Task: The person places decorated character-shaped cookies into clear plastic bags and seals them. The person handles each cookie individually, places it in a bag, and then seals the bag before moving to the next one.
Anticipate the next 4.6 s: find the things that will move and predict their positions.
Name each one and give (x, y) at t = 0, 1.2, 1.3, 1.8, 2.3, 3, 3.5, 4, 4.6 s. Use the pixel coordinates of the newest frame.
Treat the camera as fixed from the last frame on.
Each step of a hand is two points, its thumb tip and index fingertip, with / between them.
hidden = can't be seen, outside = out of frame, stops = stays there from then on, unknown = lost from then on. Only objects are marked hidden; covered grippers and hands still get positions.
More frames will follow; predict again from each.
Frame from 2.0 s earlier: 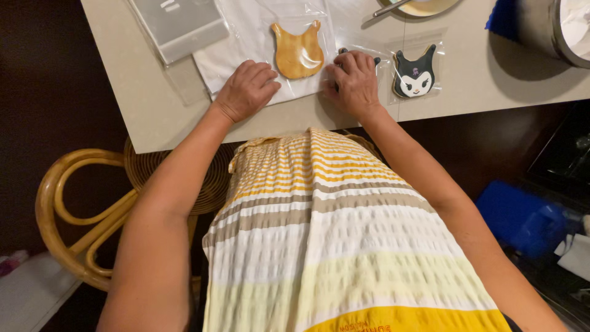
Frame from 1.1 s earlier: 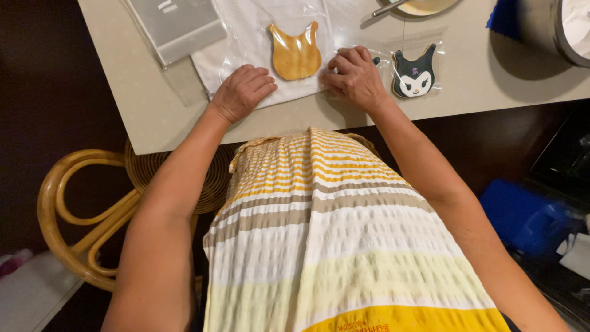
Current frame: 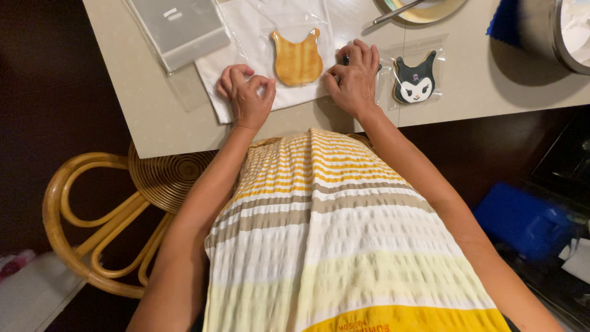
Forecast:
black character cookie in clear bag: (298, 59) (299, 62) (301, 61) (309, 58) (311, 59) (320, 57) (318, 55) (363, 48) (344, 61)
left hand: (273, 83)/(266, 89) (272, 84)/(264, 88) (272, 89)/(267, 79) (281, 91)/(280, 84) (290, 80)/(282, 71) (294, 77)/(287, 70) (295, 72)/(285, 71) (317, 57)/(311, 50) (315, 71)/(318, 53)
right hand: (328, 76)/(331, 75) (317, 86)/(316, 76) (310, 94)/(307, 83) (299, 93)/(293, 74) (328, 75)/(325, 63) (316, 72)/(333, 54) (311, 86)/(316, 73) (378, 45)/(385, 27) (376, 75)/(373, 59)

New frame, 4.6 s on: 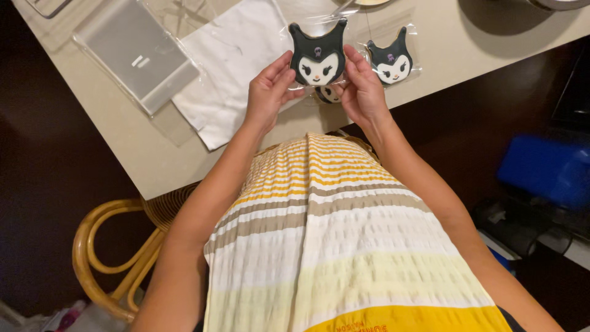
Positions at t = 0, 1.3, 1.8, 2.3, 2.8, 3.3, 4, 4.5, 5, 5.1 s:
black character cookie in clear bag: (318, 57) (315, 69) (313, 71) (315, 70) (314, 72) (312, 72) stops
left hand: (291, 74)/(290, 56) (318, 87)/(284, 52) (316, 85)/(282, 54) (315, 90)/(282, 55) (319, 92)/(280, 54) (317, 91)/(277, 54) (314, 90)/(274, 57) (310, 88)/(278, 58) stops
right hand: (351, 62)/(345, 48) (341, 81)/(340, 59) (340, 83)/(339, 62) (343, 82)/(338, 60) (341, 82)/(335, 63) (338, 86)/(336, 63) stops

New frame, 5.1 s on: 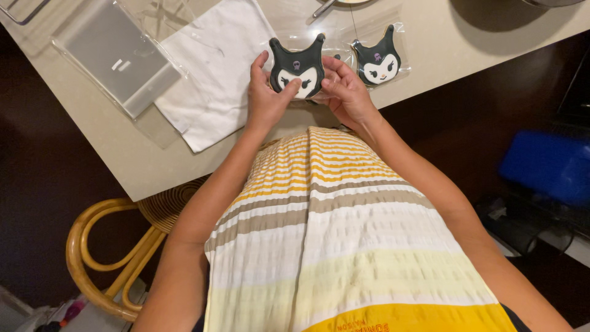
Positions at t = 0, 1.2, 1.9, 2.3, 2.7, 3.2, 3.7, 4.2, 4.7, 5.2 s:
black character cookie in clear bag: (297, 70) (419, 67) (433, 42) (438, 45) stops
stack of clear plastic bags: (117, 58) (117, 58) (117, 58) (117, 58) (117, 58) (117, 58) (156, 39) (155, 28) (149, 21) (149, 21)
wire cooling rack: (23, 9) (23, 9) (23, 9) (23, 9) (23, 9) (23, 9) (23, 9) (23, 9) (23, 9) outside
left hand: (296, 84)/(264, 55) (399, 87)/(394, 71) (406, 93)/(411, 80) (391, 91)/(385, 91) (322, 102)/(319, 109) (229, 98)/(211, 86) (168, 79)/(164, 76) (171, 72)/(154, 71) (96, 12)/(85, 6) (107, 4)/outside
right hand: (325, 82)/(323, 62) (453, 56)/(444, 56) (466, 33)/(469, 23) (400, 78)/(403, 72) (354, 99)/(359, 94) (290, 82)/(287, 76) (219, 71)/(218, 58) (231, 74)/(225, 64) outside outside

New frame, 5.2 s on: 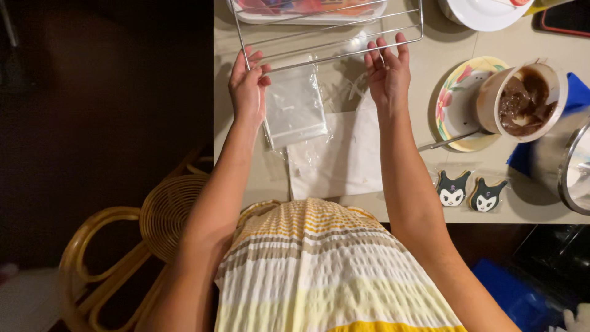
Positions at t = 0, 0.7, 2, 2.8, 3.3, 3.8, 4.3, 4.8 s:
stack of clear plastic bags: (292, 101) (292, 101) (292, 101) (292, 101) (292, 101) (277, 112) (269, 119) (262, 127)
wire cooling rack: (327, 23) (319, 20) (325, 70) (323, 96) stops
left hand: (259, 71)/(249, 48) (248, 79)/(240, 56) (255, 119)/(249, 95) (256, 131)/(242, 116) (276, 142)/(251, 123) (265, 154)/(261, 147) (261, 158)/(256, 153) (284, 177)/(270, 150)
right hand: (389, 48)/(400, 33) (403, 47)/(406, 31) (396, 104)/(399, 85) (363, 128)/(360, 124) (346, 149)/(346, 145) (318, 158)/(318, 144) (310, 173)/(310, 165) (307, 179)/(305, 163)

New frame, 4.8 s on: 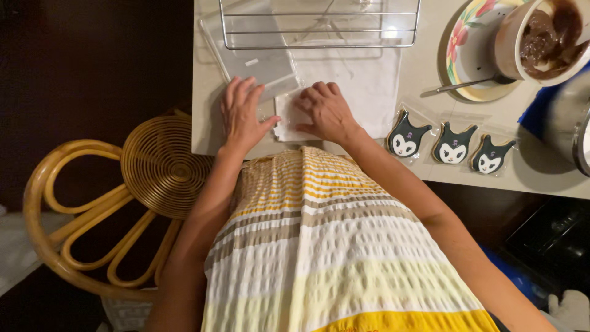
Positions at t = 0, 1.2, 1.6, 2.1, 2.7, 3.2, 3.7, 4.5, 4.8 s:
single clear plastic bag: hidden hidden hidden hidden hidden (258, 61) (277, 90) (274, 90) (276, 67)
left hand: (276, 121)/(261, 88) (267, 94)/(262, 92) (267, 94)/(262, 92) (267, 93)/(262, 91) (267, 91)/(261, 90) (259, 87)/(256, 59) (253, 55)/(239, 17) (296, 83)/(301, 76) (280, 55)/(283, 50)
right hand: (301, 124)/(300, 105) (279, 100)/(279, 95) (282, 99)/(283, 96) (282, 98)/(286, 97) (277, 103)/(280, 99) (277, 103)/(276, 97) (297, 129)/(297, 126) (358, 58)/(381, 35) (332, 87)/(342, 71)

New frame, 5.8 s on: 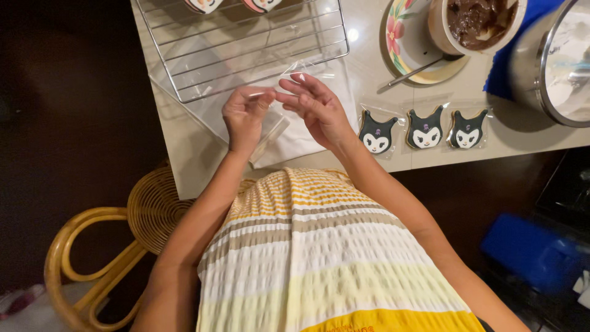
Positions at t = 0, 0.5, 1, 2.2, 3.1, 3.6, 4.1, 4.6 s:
single clear plastic bag: (267, 78) (248, 73) (245, 56) (240, 75) (241, 86) (254, 91) (293, 110) (332, 122)
pink bunny cookie with blue bow: hidden outside outside (314, 92) (331, 85) (312, 94) (313, 117) (337, 128)
left hand: (271, 94)/(265, 92) (226, 69)/(231, 62) (223, 53)/(225, 42) (229, 53)/(230, 45) (231, 62)/(238, 61) (250, 72)/(253, 67) (288, 102)/(295, 94) (320, 123)/(323, 111)
right hand: (307, 97)/(297, 81) (307, 66)/(303, 66) (303, 9)/outside (344, 106)/(305, 84) (318, 111)/(362, 60) (307, 118)/(339, 74) (321, 145)/(358, 93) (357, 138)/(361, 126)

